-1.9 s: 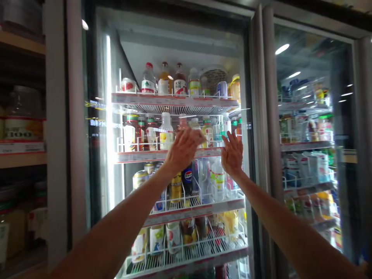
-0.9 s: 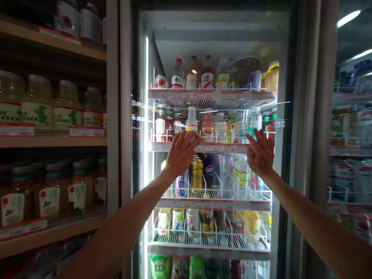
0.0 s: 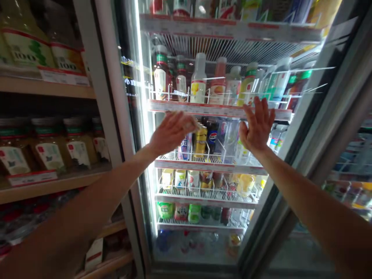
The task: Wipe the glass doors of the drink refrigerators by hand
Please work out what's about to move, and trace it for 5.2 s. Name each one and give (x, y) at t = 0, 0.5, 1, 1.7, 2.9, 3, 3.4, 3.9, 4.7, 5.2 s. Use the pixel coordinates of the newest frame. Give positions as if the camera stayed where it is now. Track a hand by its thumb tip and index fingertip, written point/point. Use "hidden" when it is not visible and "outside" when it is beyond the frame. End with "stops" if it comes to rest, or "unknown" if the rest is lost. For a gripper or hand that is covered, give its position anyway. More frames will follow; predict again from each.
beige patterned cleaning cloth: (189, 123) (182, 148) (193, 157) (218, 147) (205, 160) (196, 131) (180, 118) (178, 133) (201, 124) (179, 87)
left hand: (182, 137)/(194, 128) (178, 160)/(188, 152) (185, 165)/(198, 161) (209, 161)/(225, 157) (194, 162)/(207, 159) (191, 147)/(202, 138) (180, 135)/(188, 121) (174, 147)/(184, 137) (192, 133)/(205, 121) (187, 114)/(193, 95)
right hand: (241, 122)/(243, 103) (241, 121)/(245, 104) (242, 124)/(244, 105) (243, 123)/(242, 107) (244, 128)/(242, 111) (245, 127)/(243, 112) (245, 130)/(244, 114) (245, 130)/(244, 114) (246, 133)/(245, 118) (247, 133)/(247, 118)

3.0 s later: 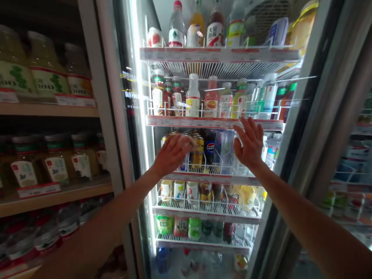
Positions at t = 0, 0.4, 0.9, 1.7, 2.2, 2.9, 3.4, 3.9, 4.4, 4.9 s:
beige patterned cleaning cloth: (189, 143) (173, 132) (172, 146) (194, 137) (171, 106) (215, 136) (206, 134) (227, 137) (232, 144) (239, 147)
left hand: (186, 159)/(195, 150) (175, 148)/(181, 135) (169, 159)/(177, 149) (186, 145)/(196, 135) (180, 128)/(184, 112) (205, 143)/(217, 133) (202, 151)/(200, 125) (183, 149)/(176, 130) (182, 152)/(177, 135) (185, 158)/(182, 138)
right hand: (236, 139)/(232, 125) (237, 141)/(233, 127) (236, 141)/(233, 127) (238, 144)/(234, 131) (239, 144)/(236, 131) (239, 144)/(235, 132) (201, 140)/(200, 122) (221, 146)/(220, 132) (221, 153)/(218, 140) (230, 154)/(238, 140)

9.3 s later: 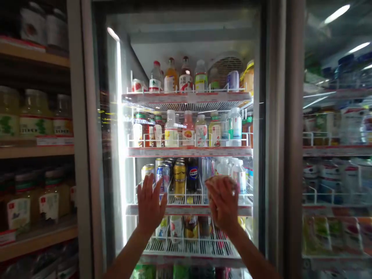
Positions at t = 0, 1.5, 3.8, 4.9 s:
beige patterned cleaning cloth: (222, 184) (217, 140) (234, 264) outside
left hand: (164, 193)/(162, 179) (153, 168)/(145, 153) (136, 271)/(126, 243) (146, 275)/(136, 267)
right hand: (215, 196)/(210, 183) (200, 154)/(200, 138) (231, 266)/(228, 252) outside/(211, 274)

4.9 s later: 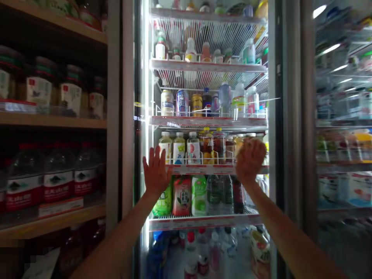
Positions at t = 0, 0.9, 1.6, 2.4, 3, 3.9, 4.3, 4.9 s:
beige patterned cleaning cloth: (251, 149) (218, 155) (258, 160) (263, 164) (218, 176) (261, 172) (277, 177) (217, 177)
right hand: (236, 157)/(240, 142) (214, 168)/(209, 156) (246, 168)/(250, 154) (243, 173)/(248, 159) (222, 186)/(214, 174) (242, 180)/(246, 166) (259, 182)/(265, 168) (212, 189)/(205, 177)

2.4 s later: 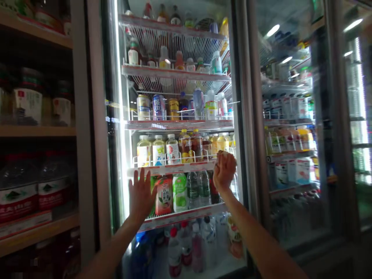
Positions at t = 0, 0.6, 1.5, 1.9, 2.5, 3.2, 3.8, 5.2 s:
beige patterned cleaning cloth: (226, 159) (192, 173) (225, 166) (236, 168) (190, 174) (188, 162) (177, 161) (162, 181)
left hand: (155, 185)/(149, 171) (158, 188)/(153, 175) (158, 191)/(154, 176) (160, 191)/(153, 176) (160, 192)/(154, 177) (154, 197)/(153, 181) (180, 168)/(176, 154) (155, 191)/(166, 183)
right hand: (211, 168)/(214, 155) (196, 182)/(188, 172) (212, 174)/(214, 162) (224, 174)/(228, 162) (187, 185)/(179, 175) (182, 174)/(177, 163) (194, 174)/(193, 160) (195, 173)/(192, 162)

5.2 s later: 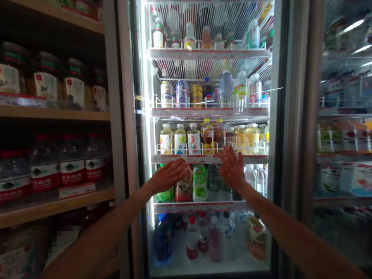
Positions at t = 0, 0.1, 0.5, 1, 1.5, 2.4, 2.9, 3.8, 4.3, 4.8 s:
beige patterned cleaning cloth: (185, 169) (177, 149) (216, 178) (237, 146) (268, 176) (209, 201) (183, 169) (187, 165) (214, 154) (263, 151)
left hand: (178, 177)/(189, 172) (180, 167)/(186, 157) (209, 176)/(221, 171) (235, 162)/(245, 154) (265, 177)/(277, 176) (202, 198)/(213, 196) (178, 180)/(188, 174) (184, 170)/(191, 159) (172, 179)/(168, 165) (174, 178)/(169, 163)
right hand: (220, 165)/(218, 152) (222, 165)/(221, 151) (238, 167)/(238, 152) (268, 170)/(270, 154) (288, 171)/(291, 155) (233, 172)/(232, 158) (213, 172)/(210, 158) (196, 173)/(192, 157) (214, 158)/(212, 146) (250, 154)/(257, 141)

